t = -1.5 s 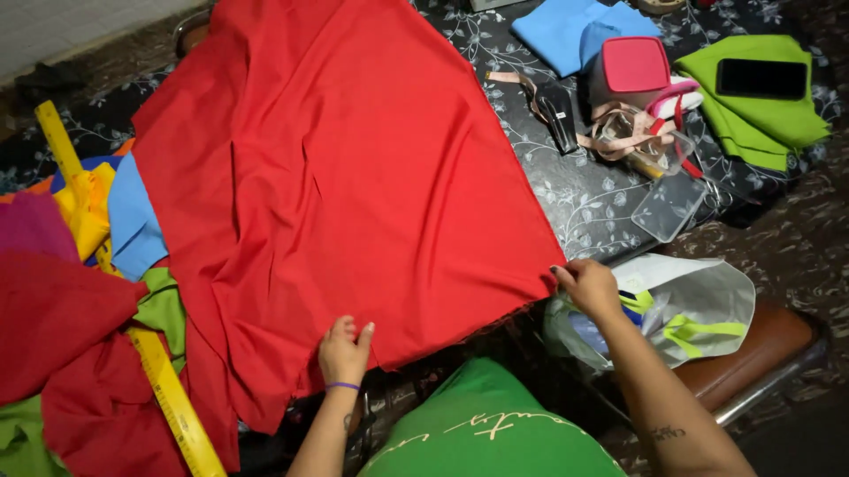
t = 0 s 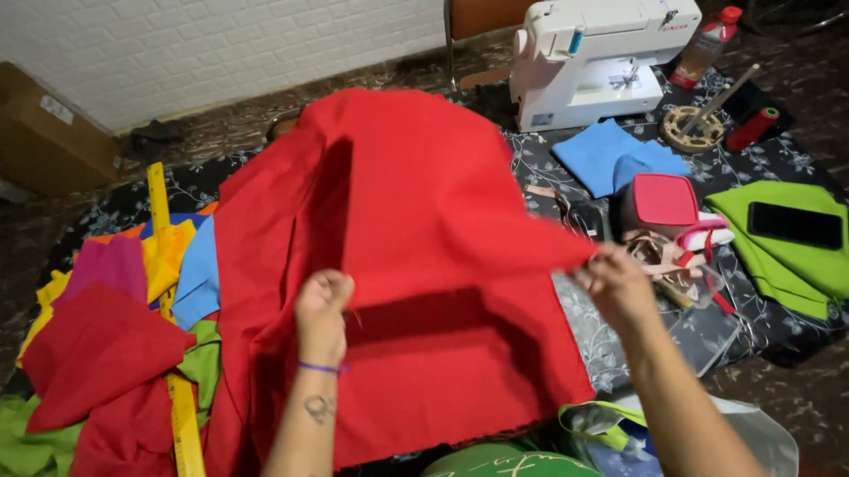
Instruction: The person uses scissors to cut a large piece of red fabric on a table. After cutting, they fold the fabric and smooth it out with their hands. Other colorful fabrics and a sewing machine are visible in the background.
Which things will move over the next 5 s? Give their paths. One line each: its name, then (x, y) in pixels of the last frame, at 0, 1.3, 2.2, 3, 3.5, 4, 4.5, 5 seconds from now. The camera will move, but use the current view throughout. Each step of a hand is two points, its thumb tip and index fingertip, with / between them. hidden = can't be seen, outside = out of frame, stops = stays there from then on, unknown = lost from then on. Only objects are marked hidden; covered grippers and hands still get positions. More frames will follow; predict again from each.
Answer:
large red fabric: (405, 252) (393, 263) (388, 269) stops
left hand: (348, 279)/(339, 276) (408, 414)/(396, 416) (409, 427)/(398, 425) (407, 417)/(396, 417) (409, 416)/(398, 417) (406, 406)/(393, 406) (410, 420)/(398, 417) (411, 422)/(397, 419)
right hand: (584, 259)/(594, 248) (580, 381)/(580, 392) (586, 392)/(591, 395) (584, 388)/(592, 391) (586, 383)/(593, 387) (580, 369)/(587, 372) (583, 380)/(590, 384) (584, 382)/(590, 386)

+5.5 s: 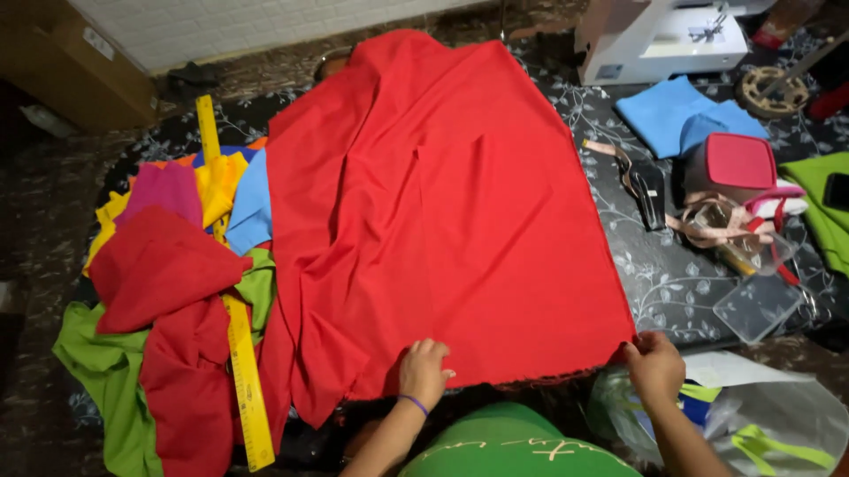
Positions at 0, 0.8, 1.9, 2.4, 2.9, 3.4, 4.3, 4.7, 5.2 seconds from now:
large red fabric: (435, 232) (435, 216) (433, 194) (421, 190) (424, 192) (427, 191) (427, 187) stops
left hand: (453, 374)/(447, 354) (490, 298)/(480, 258) (357, 160)/(353, 151) (421, 167)/(407, 171) (414, 165)/(405, 168) (421, 155)/(413, 156) (421, 154)/(413, 158) (421, 155)/(411, 157) (424, 154)/(408, 149)
right hand: (627, 343)/(638, 339) (533, 286)/(548, 245) (538, 250)/(555, 206) (531, 158)/(553, 133) (541, 138)/(553, 123) (552, 138)/(558, 135) (554, 130)/(565, 122) (502, 188)/(521, 158) (546, 176)/(565, 154)

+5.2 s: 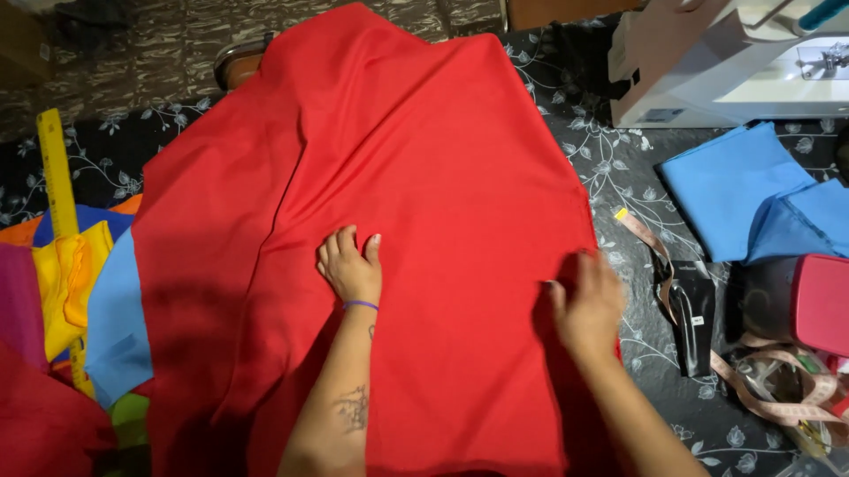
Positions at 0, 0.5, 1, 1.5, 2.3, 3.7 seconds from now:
large red fabric: (375, 278) (370, 280) (371, 285) (372, 283) (372, 322) (384, 356)
left hand: (378, 236)/(354, 228) (540, 347)/(533, 292) (541, 349)/(532, 296) (543, 349)/(534, 296) (450, 473)/(417, 412) outside
right hand: (552, 283)/(583, 253) (559, 296)/(571, 277) (619, 259)/(645, 238) (516, 252)/(537, 209) (565, 388)/(603, 338) outside

